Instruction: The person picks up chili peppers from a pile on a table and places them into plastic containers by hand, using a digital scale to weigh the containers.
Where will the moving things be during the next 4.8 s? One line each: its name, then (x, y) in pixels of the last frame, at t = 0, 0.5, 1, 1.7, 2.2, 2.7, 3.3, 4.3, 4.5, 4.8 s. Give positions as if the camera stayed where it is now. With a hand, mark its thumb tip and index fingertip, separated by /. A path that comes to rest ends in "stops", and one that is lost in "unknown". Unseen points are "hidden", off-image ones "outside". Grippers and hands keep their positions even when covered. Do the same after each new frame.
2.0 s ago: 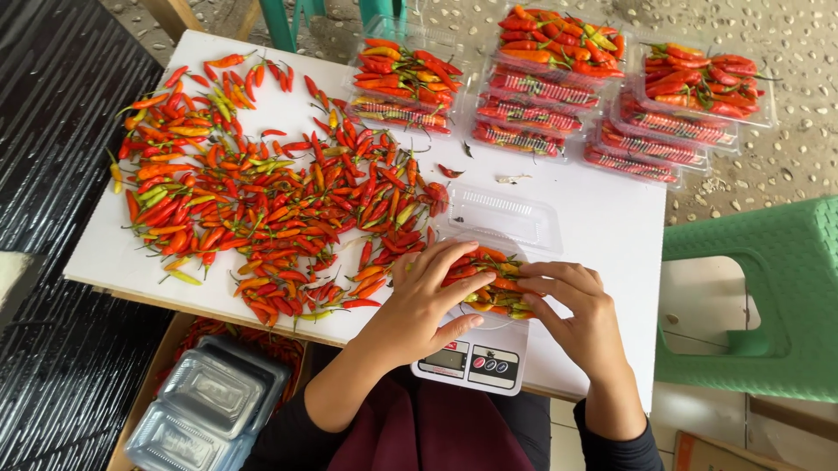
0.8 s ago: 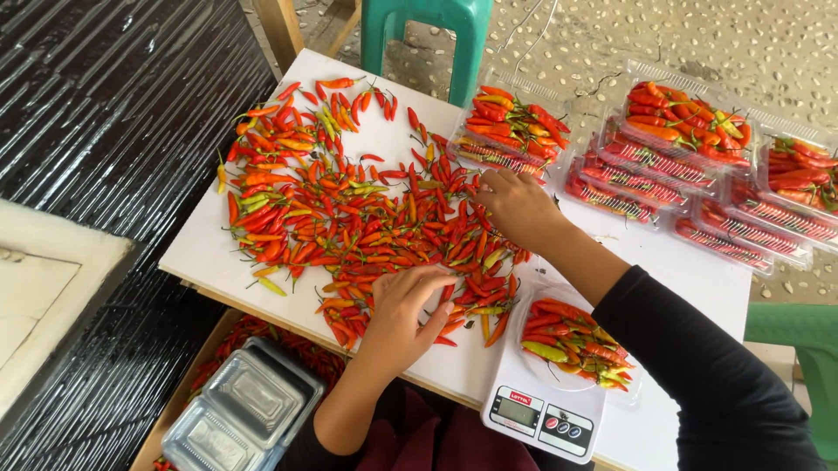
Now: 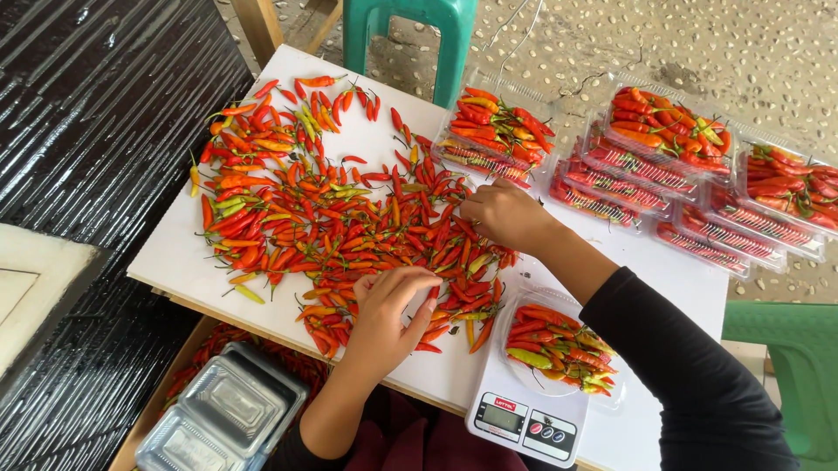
red chili pepper: hidden (492, 222) (534, 251) (610, 315) (617, 357) (597, 377) (597, 373) (598, 371) (594, 369) (583, 369)
small bunch of chili peppers: hidden hidden hidden hidden hidden (541, 317) (526, 335) (521, 365) (525, 368) (531, 376)
left hand: (433, 302)/(443, 283) (448, 293)/(455, 280) (464, 263)/(472, 249) (470, 260)/(474, 248) (473, 259)/(478, 249) (552, 334)/(554, 310) (528, 330)/(544, 312) (512, 389)/(527, 361) (516, 382)/(531, 363) (528, 385)/(540, 371)
right hand: (478, 225)/(472, 219) (500, 202)/(499, 200) (548, 260)/(555, 251) (622, 321)/(631, 319) (633, 368)/(638, 363) (607, 385)/(614, 375) (605, 383)/(614, 373) (616, 387)/(614, 375) (607, 383)/(607, 370) (597, 382)/(597, 370)

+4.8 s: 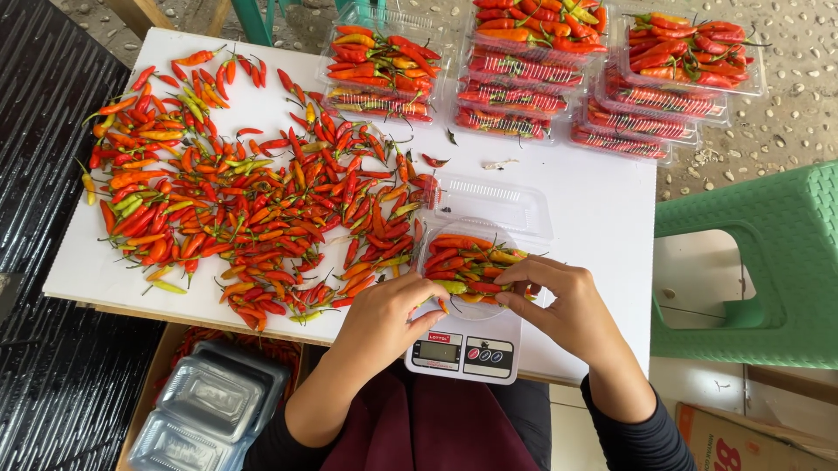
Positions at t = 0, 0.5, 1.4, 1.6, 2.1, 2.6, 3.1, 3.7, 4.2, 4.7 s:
red chili pepper: (487, 287) (500, 285) (495, 305) (493, 303) (484, 306) (520, 294) (507, 304) (493, 299) (489, 299) (481, 305)
small bunch of chili peppers: (440, 305) (423, 306) (431, 307) stops
left hand: (439, 314)/(446, 297) (440, 311)/(442, 301) (450, 313)/(443, 307) (451, 316)/(445, 309) stops
right hand: (502, 296)/(500, 284) (514, 296)/(512, 281) (509, 313)/(505, 303) (512, 312)/(505, 300) (498, 311)/(496, 301) (540, 296)/(535, 291) (528, 304)/(528, 306) (513, 299)/(508, 298) (500, 286)/(496, 284) (497, 290)/(494, 285)

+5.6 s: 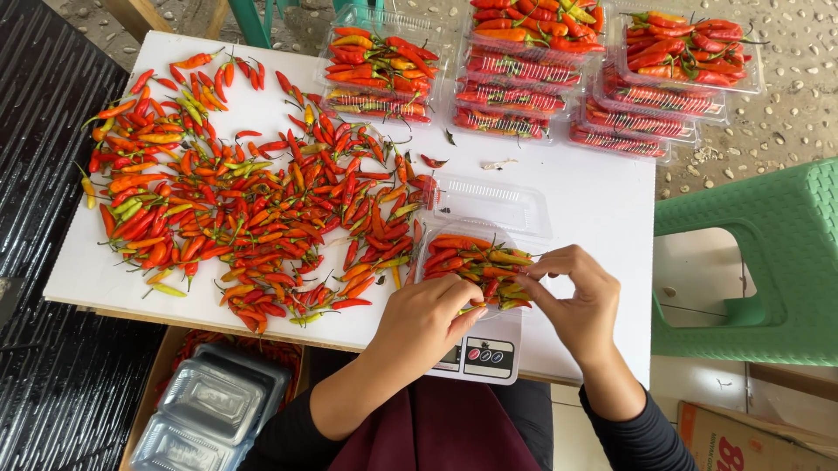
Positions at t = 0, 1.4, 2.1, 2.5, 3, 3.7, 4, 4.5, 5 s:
small bunch of chili peppers: (471, 305) (454, 303) (468, 297) (461, 300) (387, 268) (434, 298) (431, 298) (390, 271) (402, 262)
left hand: (480, 307)/(480, 299) (469, 303)/(465, 296) (480, 297)/(477, 292) (481, 297)/(477, 292) (404, 263)/(416, 253) (443, 310)/(458, 262) (443, 314)/(450, 260) (391, 290)/(412, 241) (408, 276)/(405, 225)
right hand: (516, 276)/(532, 269) (526, 291)/(526, 304) (511, 310)/(512, 294) (483, 296)/(489, 285) (503, 282)/(502, 276) (462, 302)/(453, 288) (466, 305)/(457, 301) (472, 248)/(474, 244) (457, 253)/(451, 239)

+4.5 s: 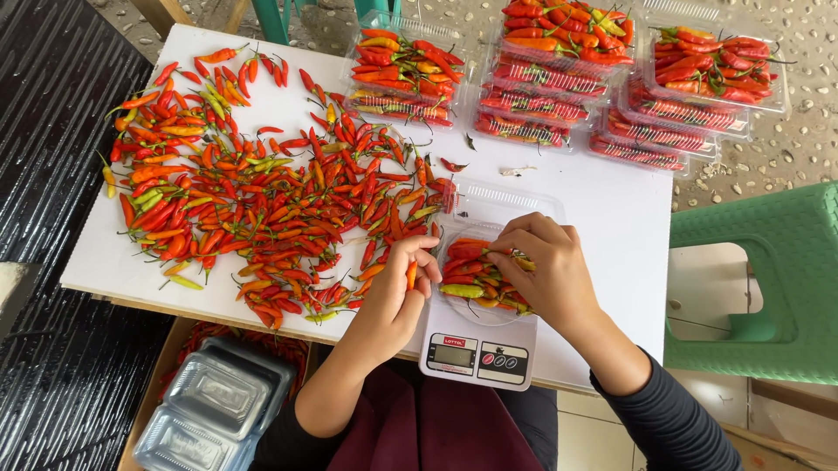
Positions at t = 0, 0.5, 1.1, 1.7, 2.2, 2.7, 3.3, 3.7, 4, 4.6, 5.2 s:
clear clamshell container of chilies: (491, 273) (491, 273) (491, 273) (491, 273) (496, 277) (497, 281) (497, 277) (498, 270) (483, 243) (512, 209) (516, 223)
left hand: (411, 293)/(435, 245) (429, 279)/(430, 228) (456, 283)/(450, 233) (453, 245)/(438, 206) (453, 223)/(435, 181) (459, 264)/(468, 263) (450, 286)/(429, 238) (452, 294)/(442, 244) (431, 271)/(419, 215) outside/(354, 18) outside
right hand: (493, 254)/(494, 250) (480, 259)/(475, 244) (518, 266)/(509, 255) (511, 280)/(510, 265) (586, 238)/(593, 204) (595, 307)/(549, 281) (541, 300)/(541, 280) (550, 291)/(561, 259) (532, 245)/(537, 219) (556, 203)/(552, 195) (558, 214)/(548, 195)

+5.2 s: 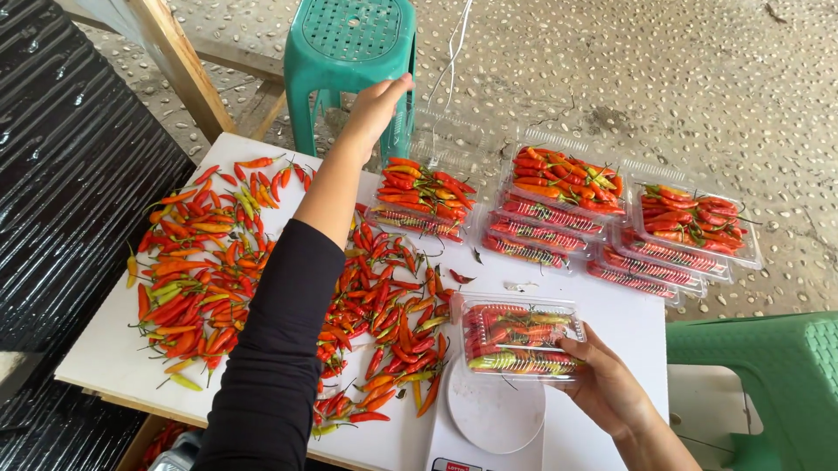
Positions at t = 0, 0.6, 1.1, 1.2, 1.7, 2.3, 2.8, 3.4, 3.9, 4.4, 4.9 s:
clear clamshell container of chilies: (520, 340) (514, 318) (437, 155) (430, 154) (424, 166) (423, 170) (427, 168) stops
clear clamshell container of chilies: (426, 191) (425, 203) (429, 212) (434, 215) (427, 213) (420, 210) stops
left hand: (408, 76)/(416, 87) (407, 181)/(418, 172) (419, 227)/(444, 201) (414, 221)/(441, 203) (417, 237)/(434, 207) (354, 163)/(358, 156) (391, 192)/(371, 143) (397, 202)/(378, 159) (401, 201)/(379, 160) (403, 198)/(377, 155) (399, 197)/(376, 152)
right hand: (563, 341)/(551, 318) (564, 313)/(538, 298) (483, 146)/(490, 153) (478, 148)/(485, 156) (461, 161)/(469, 163) (468, 172)/(474, 176) (475, 174)/(482, 170) (475, 190)/(484, 176) (476, 236)/(478, 207) (473, 248)/(480, 218) (458, 272)/(468, 233)

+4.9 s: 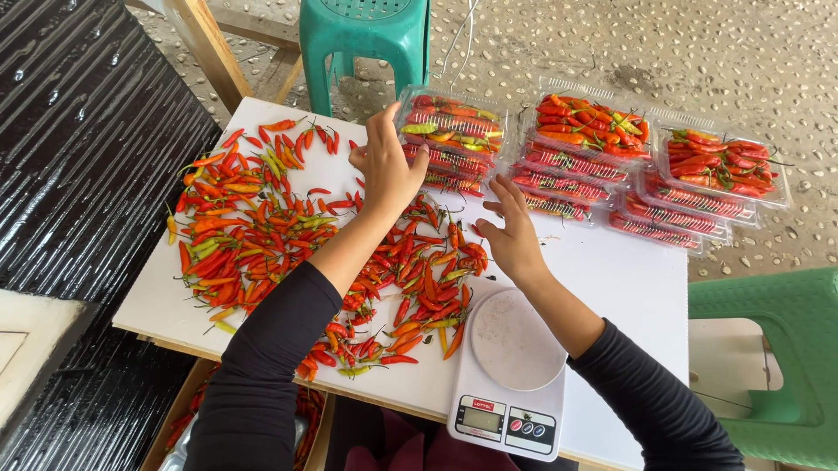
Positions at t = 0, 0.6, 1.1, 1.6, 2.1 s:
left hand: (422, 152)/(399, 106) (416, 150)/(392, 88) (400, 145)/(392, 124) (395, 149)/(386, 133) (395, 151)/(386, 134)

